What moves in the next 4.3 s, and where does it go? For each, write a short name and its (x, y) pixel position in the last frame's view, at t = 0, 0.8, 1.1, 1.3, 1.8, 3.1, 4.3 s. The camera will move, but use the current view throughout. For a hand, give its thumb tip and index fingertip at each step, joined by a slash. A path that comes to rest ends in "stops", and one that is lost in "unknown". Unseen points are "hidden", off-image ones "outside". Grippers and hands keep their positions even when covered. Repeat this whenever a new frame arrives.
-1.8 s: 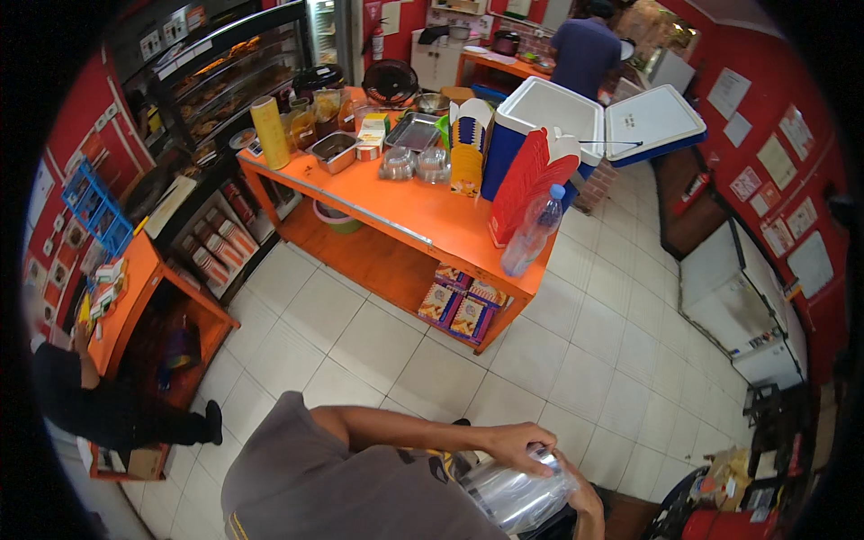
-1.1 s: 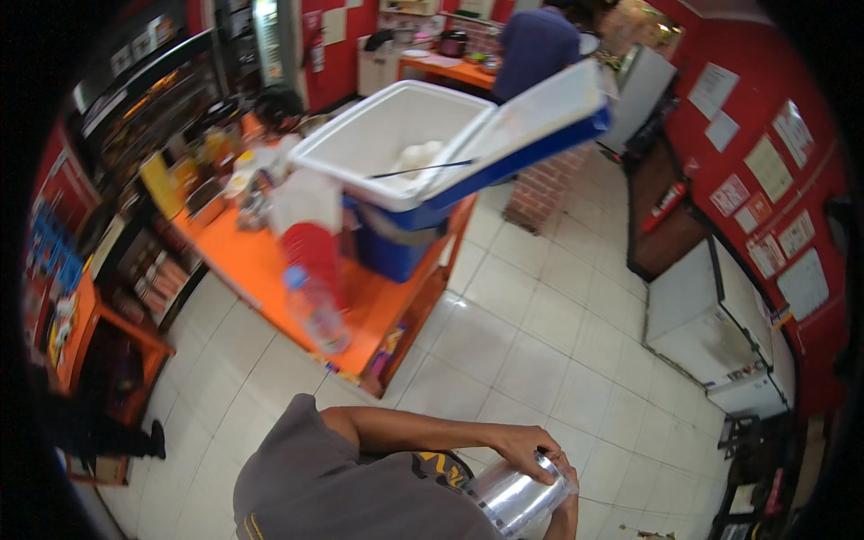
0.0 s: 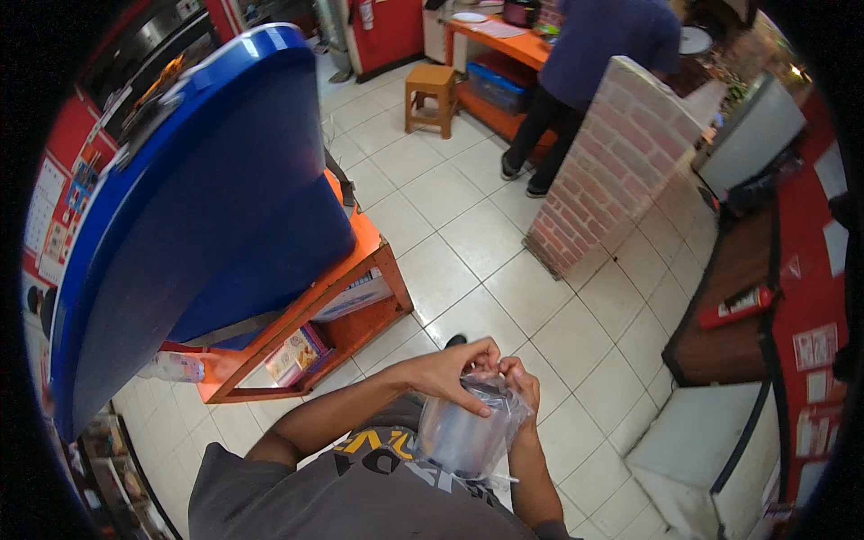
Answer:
roll of clear sealing film: (468, 425) (496, 158) (479, 111) (463, 103) (422, 74) (402, 80) (524, 157)
clear plastic bag: (474, 432) (500, 160) (483, 112) (466, 103) (423, 70) (403, 76) (522, 158)
left hand: (487, 411)/(491, 371) (445, 117)/(446, 135) (429, 93)/(431, 103) (422, 85)/(419, 92) (377, 72)/(380, 81) (371, 89)/(372, 93) (530, 128)/(523, 131)
right hand: (516, 366)/(500, 378) (498, 117)/(505, 135) (471, 83)/(479, 96) (457, 82)/(462, 91) (438, 57)/(441, 63) (427, 60)/(427, 66) (572, 163)/(565, 168)

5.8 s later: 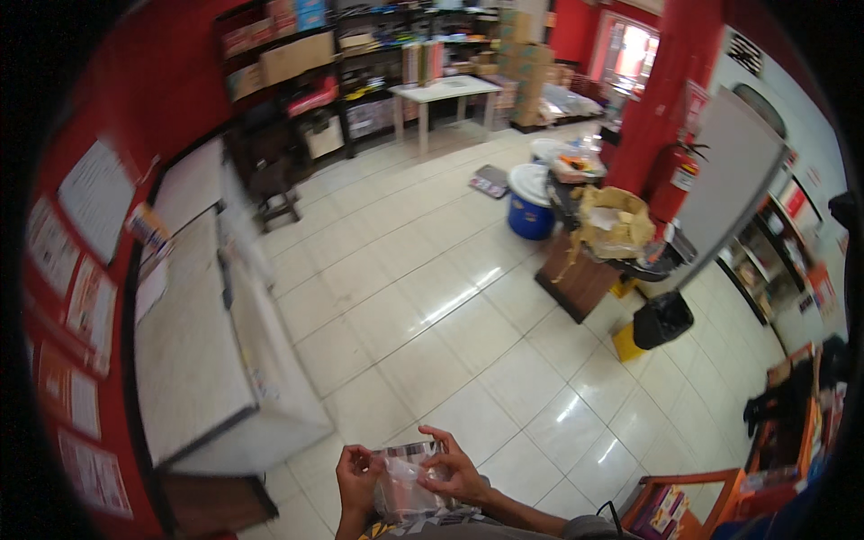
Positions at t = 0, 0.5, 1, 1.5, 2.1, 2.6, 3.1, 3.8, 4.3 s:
roll of clear sealing film: (409, 481) (438, 309) (453, 224) (465, 149) (459, 107) (454, 90) (469, 79) (495, 70) (519, 75)
clear plastic bag: (409, 487) (434, 314) (453, 227) (467, 153) (458, 109) (457, 92) (470, 80) (492, 69) (517, 74)
black round end cap: hidden hidden hidden (460, 142) (459, 105) (452, 89) (468, 79) (497, 70) (524, 75)
left hand: (381, 461)/(368, 455) (425, 286)/(414, 297) (442, 202)/(436, 204) (446, 142)/(461, 150) (456, 102)/(464, 109) (453, 88)/(455, 92) (467, 80)/(470, 84) (499, 71)/(498, 74) (514, 75)/(516, 80)
right hand: (419, 482)/(421, 472) (451, 314)/(467, 314) (473, 226)/(475, 234) (473, 140)/(477, 141) (473, 98)/(470, 105) (462, 81)/(454, 88) (471, 68)/(469, 75) (499, 66)/(500, 67) (525, 70)/(527, 72)

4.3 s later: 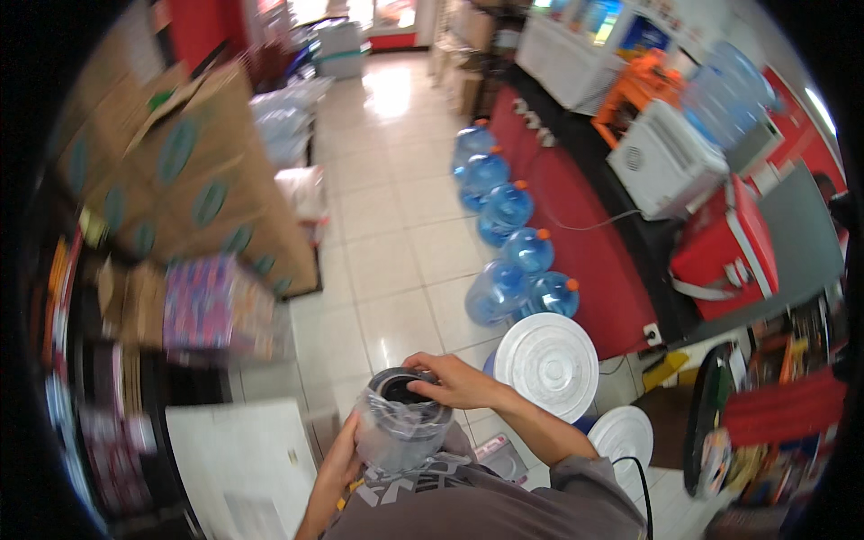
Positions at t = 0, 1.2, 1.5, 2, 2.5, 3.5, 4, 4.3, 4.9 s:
roll of clear sealing film: (402, 416) (397, 229) (380, 212) (379, 213) (385, 239) (380, 202) (373, 174) (366, 174) (350, 174)
clear plastic bag: (401, 432) (388, 231) (371, 212) (372, 213) (379, 238) (377, 207) (354, 181) (354, 173) (348, 192)
left hand: (355, 408)/(380, 408) (430, 199)/(431, 217) (405, 191)/(415, 199) (397, 193)/(405, 193) (397, 205)/(404, 199) (403, 165)/(399, 183) (394, 167)/(400, 189) (374, 159)/(389, 179) (351, 155)/(369, 169)
right hand: (411, 389)/(404, 372) (443, 224)/(439, 229) (405, 197)/(412, 207) (388, 225)/(394, 234) (408, 261)/(395, 261) (379, 222)/(400, 226) (354, 172)/(371, 160) (354, 182)/(386, 185) (366, 199)/(373, 206)

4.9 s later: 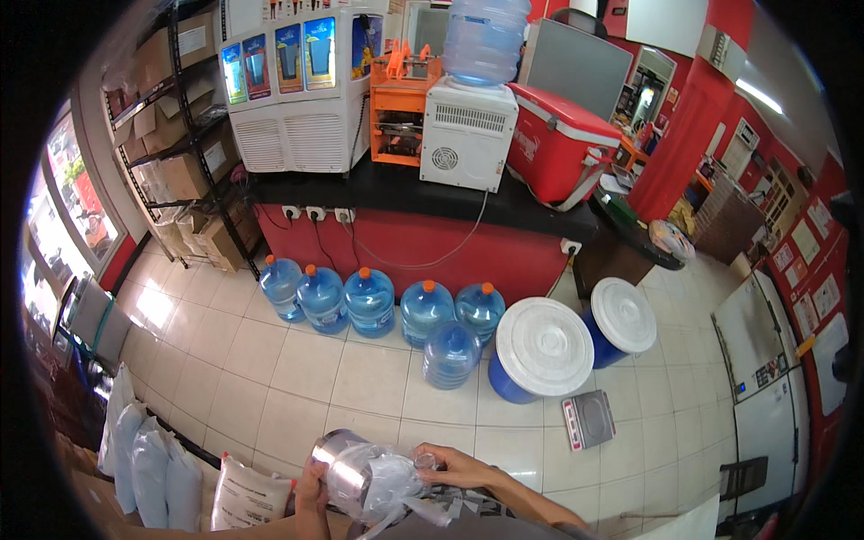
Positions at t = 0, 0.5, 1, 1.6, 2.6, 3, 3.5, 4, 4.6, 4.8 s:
roll of clear sealing film: (351, 474) (364, 402) (367, 395) (362, 431) (354, 288) (355, 256) (337, 212) (343, 205) (362, 203) (380, 184)
clear plastic bag: (396, 489) (558, 406) (717, 397) (464, 382) hidden hidden hidden hidden hidden hidden
black round end cap: hidden (384, 405) (375, 398) (376, 433) (381, 286) (404, 211) (430, 201) (460, 179) (454, 189) (454, 189)
left hand: (322, 462)/(338, 443) (312, 396)/(330, 385) (298, 379)/(337, 362) (306, 423)/(331, 412) (320, 290)/(331, 292) (318, 248)/(334, 245) (313, 200)/(333, 200) (317, 193)/(334, 193) (335, 189)/(350, 190) (353, 182)/(363, 190)
right hand: (416, 472)/(410, 463) (603, 397)/(599, 394) (733, 434)/(744, 428) (445, 417)/(445, 400) (369, 293)/(378, 287) (407, 206)/(397, 210) (435, 198)/(432, 201) (450, 187)/(456, 180) (429, 187)/(444, 176) (384, 186)/(407, 170)

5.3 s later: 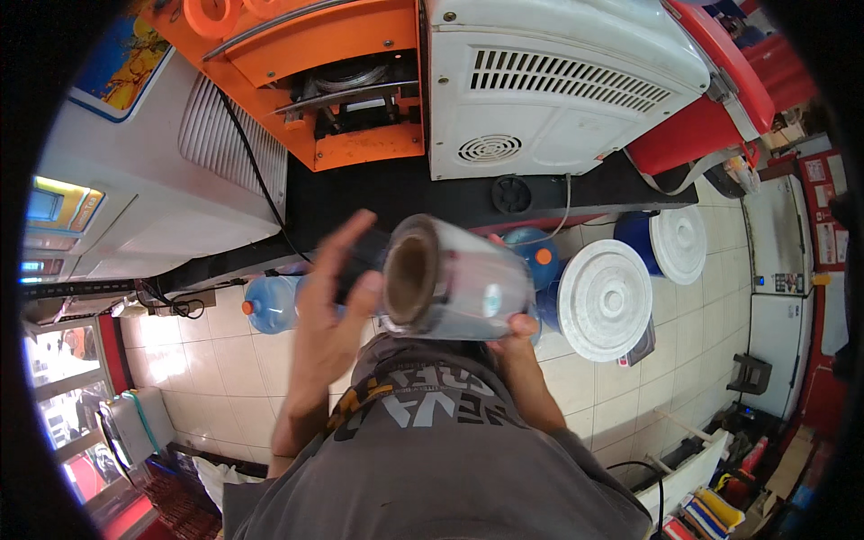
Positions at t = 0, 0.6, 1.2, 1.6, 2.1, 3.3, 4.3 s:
roll of clear sealing film: (456, 281) (560, 293) (374, 324) (301, 356) (297, 348) (317, 341) (377, 460)
black round end cap: (359, 267) (457, 194) (446, 202) (446, 202) (446, 202) (446, 202) hidden
metal spindle with orange flange: (263, 5) (263, 5) (263, 5) (263, 5) outside outside (578, 346)
orange three-lobed flange: (211, 13) (211, 13) (211, 13) (211, 13) outside outside (537, 353)
metal spring clip: outside outside outside outside outside outside (499, 342)
left hand: (370, 276)/(362, 221) (476, 233)/(482, 199) (338, 349)/(347, 273) (254, 388)/(279, 326) (249, 377)/(272, 316) (268, 361)/(290, 321) (346, 462)/(360, 455)
right hand: (512, 323)/(490, 240) (606, 335)/(572, 281) (425, 359)/(408, 248) unknown

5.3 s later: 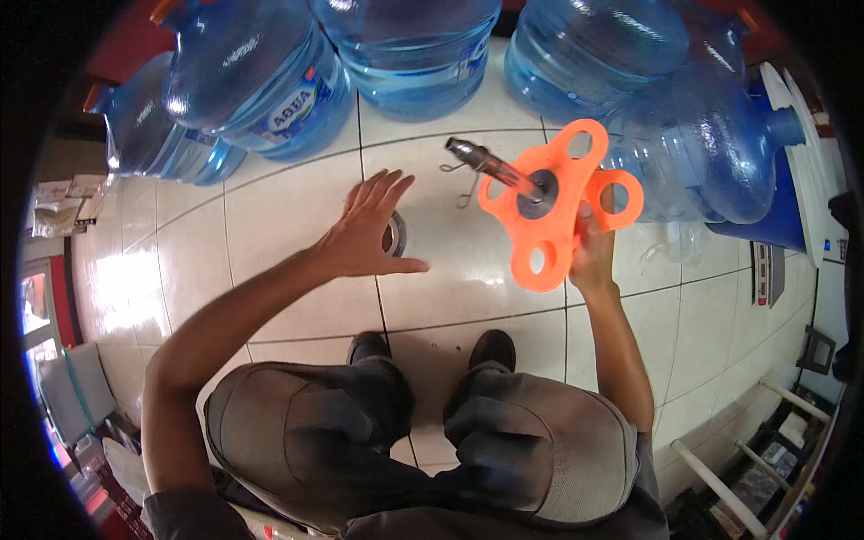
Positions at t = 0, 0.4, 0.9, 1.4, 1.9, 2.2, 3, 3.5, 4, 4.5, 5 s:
metal spindle with orange flange: (574, 202) (570, 193) (605, 211) (571, 219) (548, 242) (530, 265) (554, 260) (565, 270) (600, 256) (521, 256) (532, 296)
orange three-lobed flange: (540, 196) (527, 184) (567, 207) (544, 207) (516, 238) (510, 262) (535, 263) (547, 265) (579, 246) (493, 256) (449, 288)
metal spring clip: (467, 170) (430, 168) (475, 179) (482, 173) (502, 172) (512, 201) (491, 222) (495, 231) hidden hidden hidden
left hand: (408, 269)/(404, 183) (454, 208)/(449, 185) (492, 234)/(484, 207) (471, 196)/(466, 195) (486, 179)/(488, 183) (494, 196)/(498, 198) (474, 232)/(500, 193) (486, 228)/(501, 213) (439, 270)/(448, 264) (489, 278)/(493, 208) (448, 304)/(460, 270)
right hand: (577, 203)/(569, 174) (563, 184)/(559, 148) (616, 208)/(600, 172) (582, 207)/(566, 183) (534, 218)/(518, 200) (515, 235)/(502, 219) (566, 245)/(539, 234) (568, 245)/(552, 231) (594, 252)/(605, 231) (502, 279)/(521, 230) (527, 324)/(532, 272)

